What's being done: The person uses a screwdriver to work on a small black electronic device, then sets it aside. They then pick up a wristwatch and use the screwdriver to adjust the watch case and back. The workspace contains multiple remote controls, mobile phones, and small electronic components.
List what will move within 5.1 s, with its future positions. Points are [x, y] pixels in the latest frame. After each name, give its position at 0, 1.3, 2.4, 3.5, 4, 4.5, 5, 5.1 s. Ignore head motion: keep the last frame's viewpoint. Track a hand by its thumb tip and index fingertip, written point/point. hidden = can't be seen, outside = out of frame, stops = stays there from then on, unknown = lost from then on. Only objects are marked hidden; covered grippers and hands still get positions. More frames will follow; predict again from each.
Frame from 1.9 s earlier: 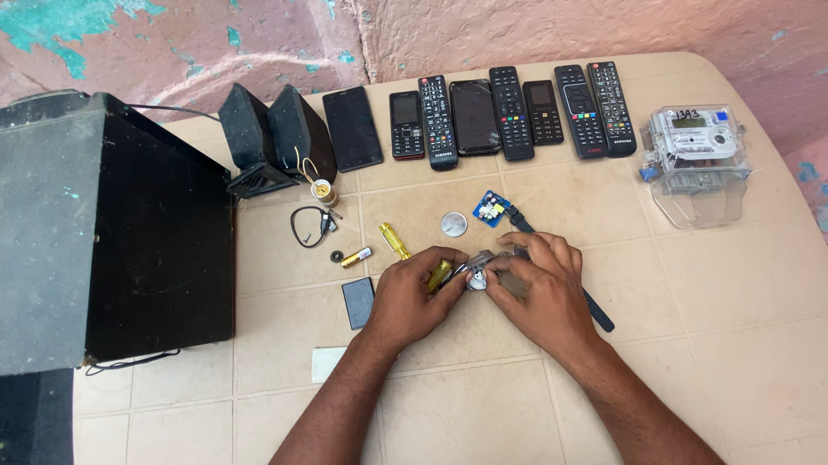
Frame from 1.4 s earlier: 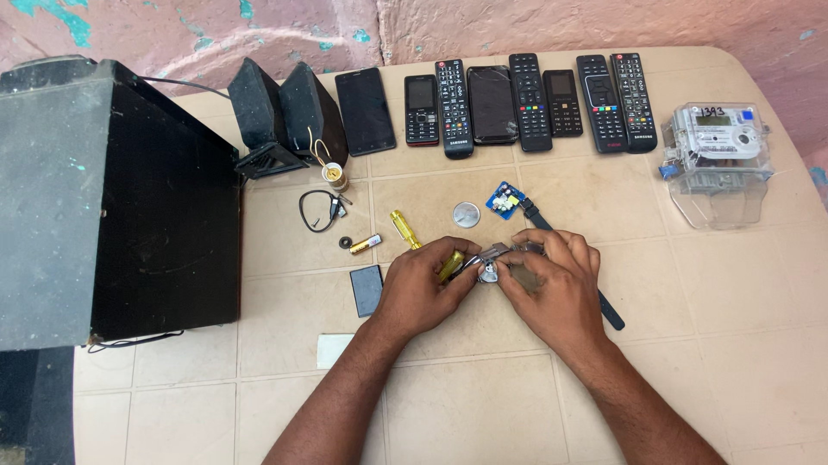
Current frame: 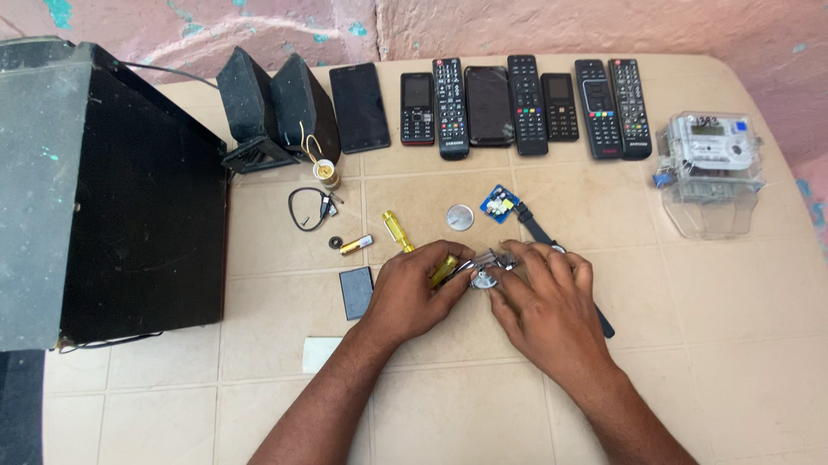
right hand: [492, 300]/[493, 271] [490, 293]/[500, 265] [488, 293]/[491, 273] [495, 284]/[495, 266] [499, 281]/[497, 267] [501, 282]/[499, 265] [511, 284]/[492, 259] [509, 282]/[490, 259]

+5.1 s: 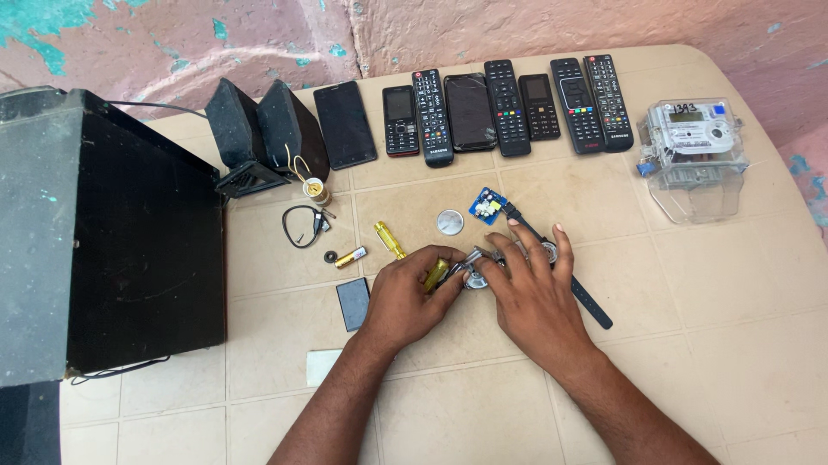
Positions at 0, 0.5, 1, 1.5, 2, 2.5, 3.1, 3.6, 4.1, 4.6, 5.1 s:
yellow-handled screwdriver: [436, 274] [435, 275] [417, 267] [411, 259] [422, 268] [430, 268] [426, 260] [422, 257] [432, 270] [423, 261] [421, 261]
left hand: [464, 278]/[458, 258] [464, 277]/[458, 257] [442, 254]/[443, 249] [394, 240]/[397, 232] [433, 275]/[421, 243] [444, 272]/[431, 252] [436, 267]/[425, 247] [430, 263]/[421, 242] [445, 276]/[437, 257] [436, 267]/[428, 247] [435, 265]/[427, 245]
right hand: [502, 282]/[481, 260] [502, 280]/[479, 260] [495, 280]/[482, 266] [482, 300]/[478, 262] [489, 296]/[484, 272] [482, 269]/[484, 256] [482, 279]/[481, 265] [484, 281]/[481, 267] [485, 280]/[481, 266] [485, 282]/[484, 268] [480, 291]/[480, 275]

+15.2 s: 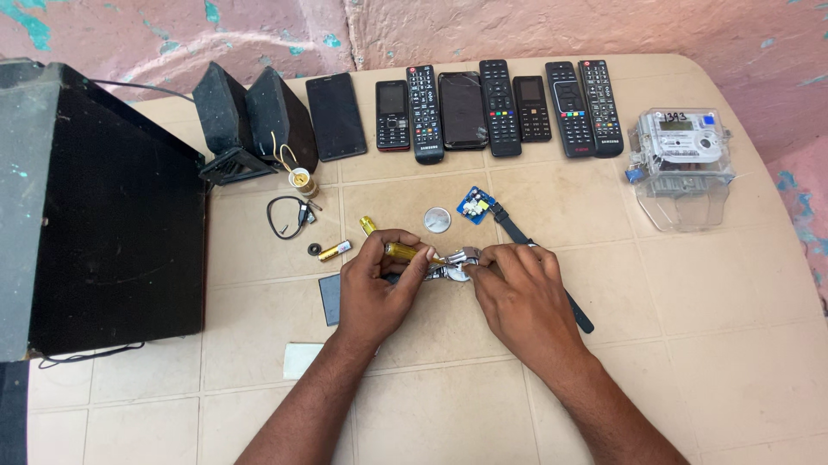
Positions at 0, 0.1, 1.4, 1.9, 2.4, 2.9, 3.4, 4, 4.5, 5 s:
yellow-handled screwdriver: [409, 253] [410, 255] [413, 260] [412, 258] [410, 256] [408, 257] [396, 258] [433, 267] [397, 249] [386, 255]
silver metal-band wristwatch: [458, 269] [459, 269] [458, 265] [457, 264] [457, 264] [457, 265] [471, 263] [469, 260] [427, 226] [404, 212]
left hand: [427, 256]/[414, 239] [427, 258]/[414, 241] [429, 265]/[420, 247] [429, 261]/[416, 246] [428, 260]/[417, 247] [426, 260]/[413, 249] [400, 238]/[390, 214] [453, 283]/[449, 245] [422, 248]/[410, 221] [414, 241]/[400, 228]
right hand: [476, 286]/[471, 272] [476, 285]/[471, 267] [471, 267]/[472, 252] [471, 267]/[471, 251] [470, 267]/[469, 253] [470, 268]/[470, 252] [549, 242]/[545, 220] [557, 266]/[552, 236] [555, 281]/[547, 243] [540, 278]/[544, 246]

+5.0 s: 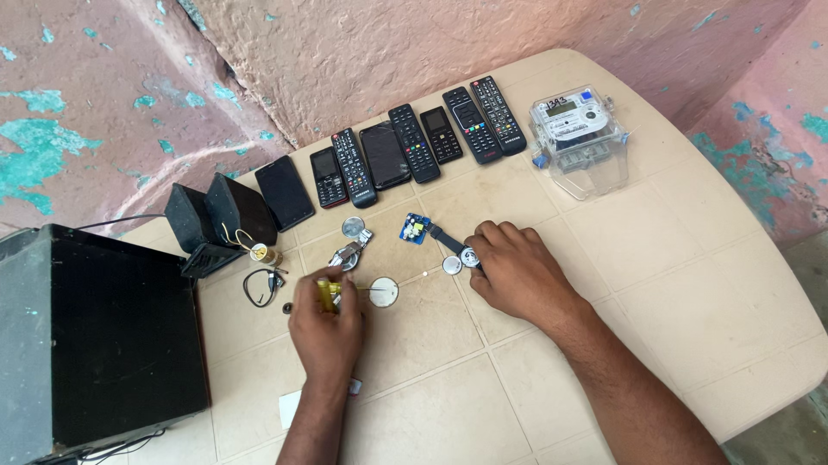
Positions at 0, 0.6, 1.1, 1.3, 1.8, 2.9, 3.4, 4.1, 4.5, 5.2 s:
yellow-handled screwdriver: [331, 294] [409, 280] [400, 287] [408, 283] [419, 283] [385, 286] [391, 285] [403, 291] [368, 282] [339, 276]
black-strap wristwatch: [470, 257] [461, 260] [456, 259] [440, 259] [436, 267] [420, 282] [423, 287] [424, 283] [423, 282] [414, 283]
left hand: [352, 276]/[339, 269] [428, 279]/[419, 271] [424, 287]/[415, 275] [424, 282]/[417, 275] [425, 286]/[416, 276] [398, 275]/[391, 267] [407, 282]/[403, 277] [413, 296]/[410, 280] [388, 270]/[397, 273] [312, 259]/[354, 259]
right hand: [477, 277]/[474, 247] [468, 274]/[462, 255] [464, 269]/[453, 246] [443, 272]/[432, 246] [438, 289]/[425, 256] [425, 297]/[410, 270] [431, 303]/[419, 276] [437, 301]/[422, 273] [436, 299]/[422, 269] [424, 303]/[418, 282]

